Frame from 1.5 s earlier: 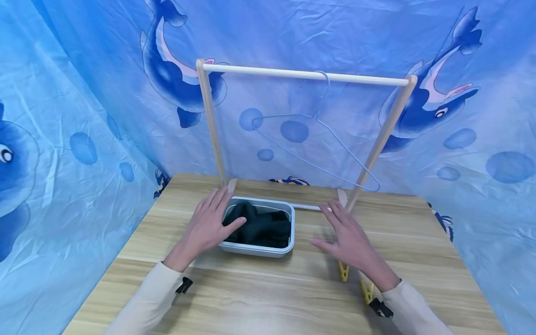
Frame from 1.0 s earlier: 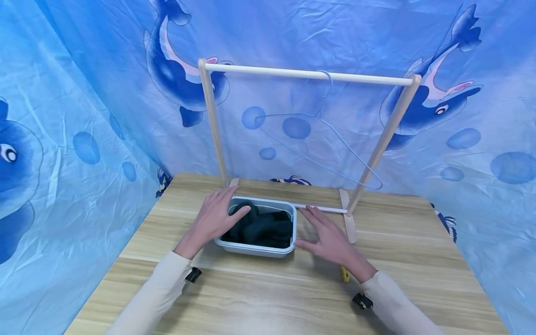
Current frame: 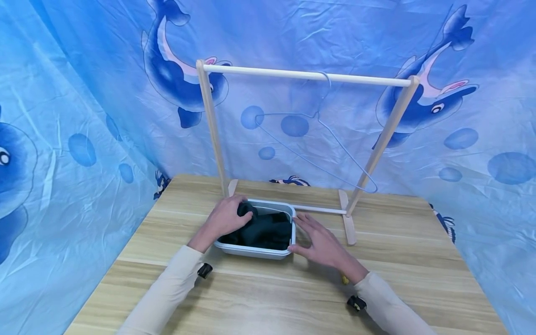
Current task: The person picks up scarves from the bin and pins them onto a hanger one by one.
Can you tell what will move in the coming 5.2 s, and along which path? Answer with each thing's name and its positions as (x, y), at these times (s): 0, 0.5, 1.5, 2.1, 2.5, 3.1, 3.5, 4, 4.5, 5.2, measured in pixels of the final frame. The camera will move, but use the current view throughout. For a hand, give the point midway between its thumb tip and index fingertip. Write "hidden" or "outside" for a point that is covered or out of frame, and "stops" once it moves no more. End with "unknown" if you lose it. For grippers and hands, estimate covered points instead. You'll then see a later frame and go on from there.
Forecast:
dark green scarf: (258, 228) (258, 228) (258, 226) (256, 224) (254, 222) (252, 218) (251, 214) (250, 211) (250, 207) (252, 200)
left hand: (244, 207) (241, 208) (242, 206) (239, 201) (235, 198) (231, 191) (227, 184) (225, 176) (225, 168) (221, 156)

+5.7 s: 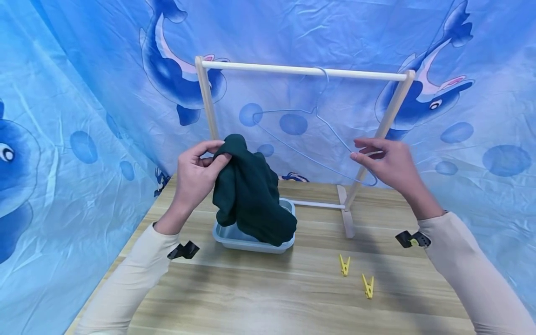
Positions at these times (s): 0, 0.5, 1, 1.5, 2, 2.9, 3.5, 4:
dark green scarf: (252, 193) (255, 196) (257, 204) (263, 209) (267, 209) (277, 213) (280, 210) (281, 215)
light blue wire hanger: (314, 127) (315, 126) (319, 122) (330, 108) (328, 115) (296, 157) (286, 167) (284, 169)
left hand: (222, 149) (226, 150) (228, 151) (234, 155) (238, 156) (247, 153) (249, 153) (257, 164)
right hand: (350, 148) (345, 150) (355, 140) (372, 129) (375, 139) (338, 179) (327, 187) (323, 191)

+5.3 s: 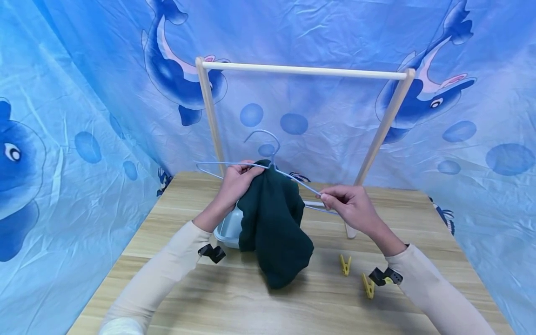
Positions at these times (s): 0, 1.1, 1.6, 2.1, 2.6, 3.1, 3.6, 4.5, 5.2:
dark green scarf: (275, 221) (269, 232) (269, 234) (272, 237) (273, 236) (285, 224) (279, 223) (276, 219) (275, 216)
left hand: (258, 167) (252, 186) (259, 190) (264, 217) (267, 215) (271, 187) (282, 190) (279, 196) (280, 178)

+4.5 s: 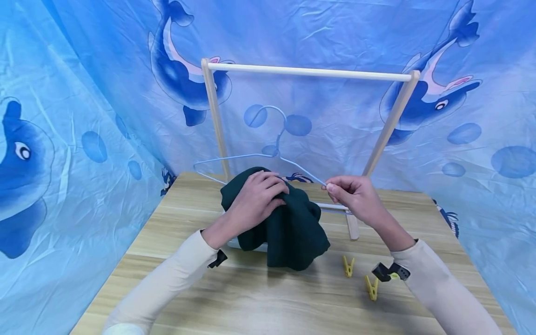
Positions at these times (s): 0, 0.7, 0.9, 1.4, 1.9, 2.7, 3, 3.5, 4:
left hand: (283, 197) (284, 179) (289, 189) (277, 191) (227, 191) (229, 199) (230, 190) (226, 175) (217, 183)

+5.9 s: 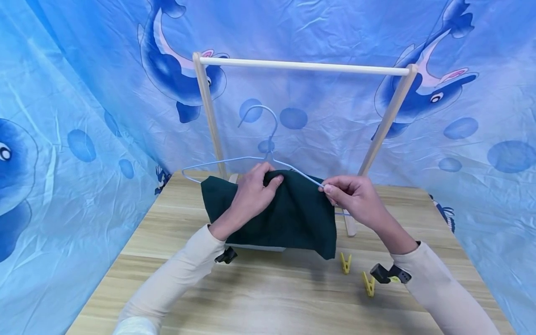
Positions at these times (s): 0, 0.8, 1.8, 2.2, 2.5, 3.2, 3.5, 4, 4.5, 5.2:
light blue wire hanger: (267, 168) (268, 162) (263, 160) (262, 161) (263, 160) (264, 152) (262, 151) (256, 157) (264, 150) (264, 149)
left hand: (275, 179) (295, 202) (294, 206) (288, 196) (292, 204) (296, 201) (296, 197) (293, 185) (300, 201) (298, 205)
right hand: (320, 189) (320, 182) (316, 179) (314, 184) (315, 182) (317, 173) (315, 172) (313, 178) (318, 172) (315, 171)

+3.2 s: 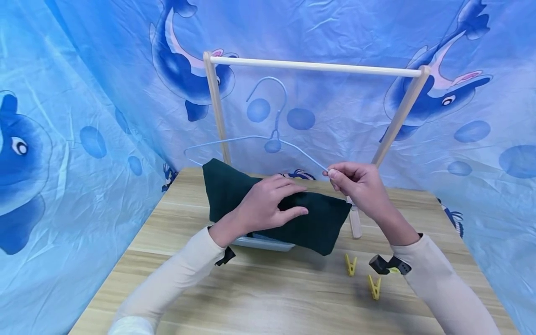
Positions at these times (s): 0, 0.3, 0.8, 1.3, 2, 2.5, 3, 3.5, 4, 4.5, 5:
dark green scarf: (275, 214) (274, 212) (273, 212) (275, 209) (275, 210) (275, 214) (277, 216) (285, 217) stops
left hand: (303, 202) (303, 198) (300, 186) (307, 202) (306, 206) (295, 197) (271, 196) (243, 191) (235, 193) (223, 185) (209, 162)
right hand: (325, 174) (323, 173) (321, 179) (326, 173) (324, 172) (322, 170) (325, 170) (333, 169) (335, 167) (334, 169) (333, 172)

